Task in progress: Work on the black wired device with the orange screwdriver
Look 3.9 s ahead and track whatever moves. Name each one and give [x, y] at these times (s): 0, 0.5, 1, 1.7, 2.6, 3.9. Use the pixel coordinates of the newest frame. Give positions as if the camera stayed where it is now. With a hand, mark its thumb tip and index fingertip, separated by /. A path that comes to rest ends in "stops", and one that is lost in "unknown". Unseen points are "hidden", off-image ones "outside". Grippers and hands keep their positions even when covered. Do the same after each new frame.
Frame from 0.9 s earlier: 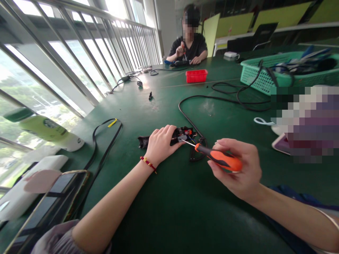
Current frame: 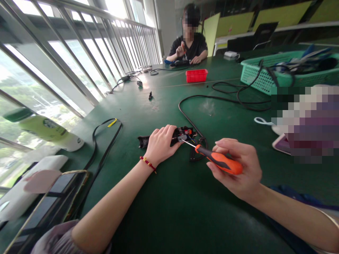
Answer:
orange and black screwdriver: [211, 155] [210, 152] stops

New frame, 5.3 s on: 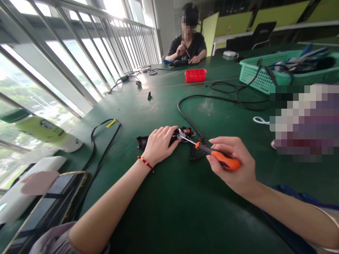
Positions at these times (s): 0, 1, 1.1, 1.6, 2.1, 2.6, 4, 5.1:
orange and black screwdriver: [209, 151] [211, 142] [211, 145] [250, 144] [271, 146] [279, 155] [281, 153] [291, 167]
black wired device: [172, 138] [172, 139] [171, 138] [194, 149] [209, 159] [221, 166] [219, 167] [205, 157]
left hand: [180, 140]/[178, 129] [181, 140]/[178, 129] [181, 140]/[177, 129] [204, 149]/[198, 137] [215, 157]/[209, 144] [223, 160]/[216, 144] unknown
right hand: [207, 157]/[212, 145] [213, 153]/[219, 135] [212, 153]/[214, 140] [251, 137]/[248, 144] [281, 136]/[275, 131] [289, 144]/[284, 145] [288, 147]/[287, 141] [290, 160]/[290, 150]

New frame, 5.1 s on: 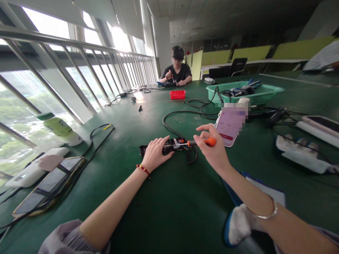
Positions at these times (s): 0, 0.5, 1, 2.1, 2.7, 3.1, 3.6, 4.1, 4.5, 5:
right hand: [195, 138]/[197, 134] [195, 138]/[197, 134] [193, 140]/[198, 130] [193, 139]/[196, 132] [193, 140]/[199, 128] [194, 142]/[200, 128] [202, 140]/[204, 145] [203, 139]/[204, 144] [199, 137]/[203, 130] [198, 135]/[202, 132]

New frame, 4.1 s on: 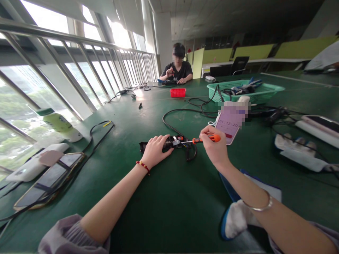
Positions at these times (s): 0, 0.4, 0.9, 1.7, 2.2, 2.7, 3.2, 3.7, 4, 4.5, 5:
right hand: [202, 137]/[203, 141] [198, 134]/[202, 127] [197, 133]/[201, 130] [195, 135]/[199, 128] [196, 133]/[199, 133] [197, 136]/[199, 130] [198, 135]/[204, 125] [197, 135]/[201, 124] [196, 137]/[195, 131] [196, 135]/[202, 125] [199, 132]/[200, 136]

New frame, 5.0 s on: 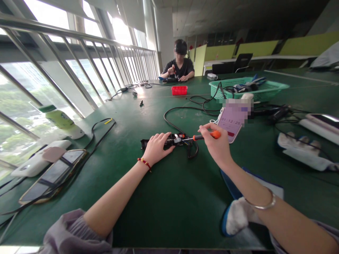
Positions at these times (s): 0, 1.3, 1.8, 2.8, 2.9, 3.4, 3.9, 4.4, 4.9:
orange and black screwdriver: [201, 137] [200, 137] [199, 133] [200, 139] [200, 138] [193, 141] [180, 134] [181, 138] [180, 137]
black wired device: [169, 142] [169, 142] [169, 142] [169, 142] [169, 142] [164, 141] [156, 137] stops
left hand: [173, 146]/[171, 134] [173, 146]/[172, 134] [173, 146]/[172, 134] [173, 146]/[172, 134] [173, 146]/[172, 134] [167, 145]/[167, 135] [159, 140]/[158, 131] [158, 140]/[159, 130] [158, 138]/[158, 128]
right hand: [201, 129]/[201, 134] [198, 133]/[199, 129] [198, 133]/[201, 126] [198, 131]/[199, 132] [198, 131]/[198, 136] [192, 138]/[192, 135] [178, 135]/[181, 127] [180, 137]/[183, 129] [179, 137]/[179, 134]

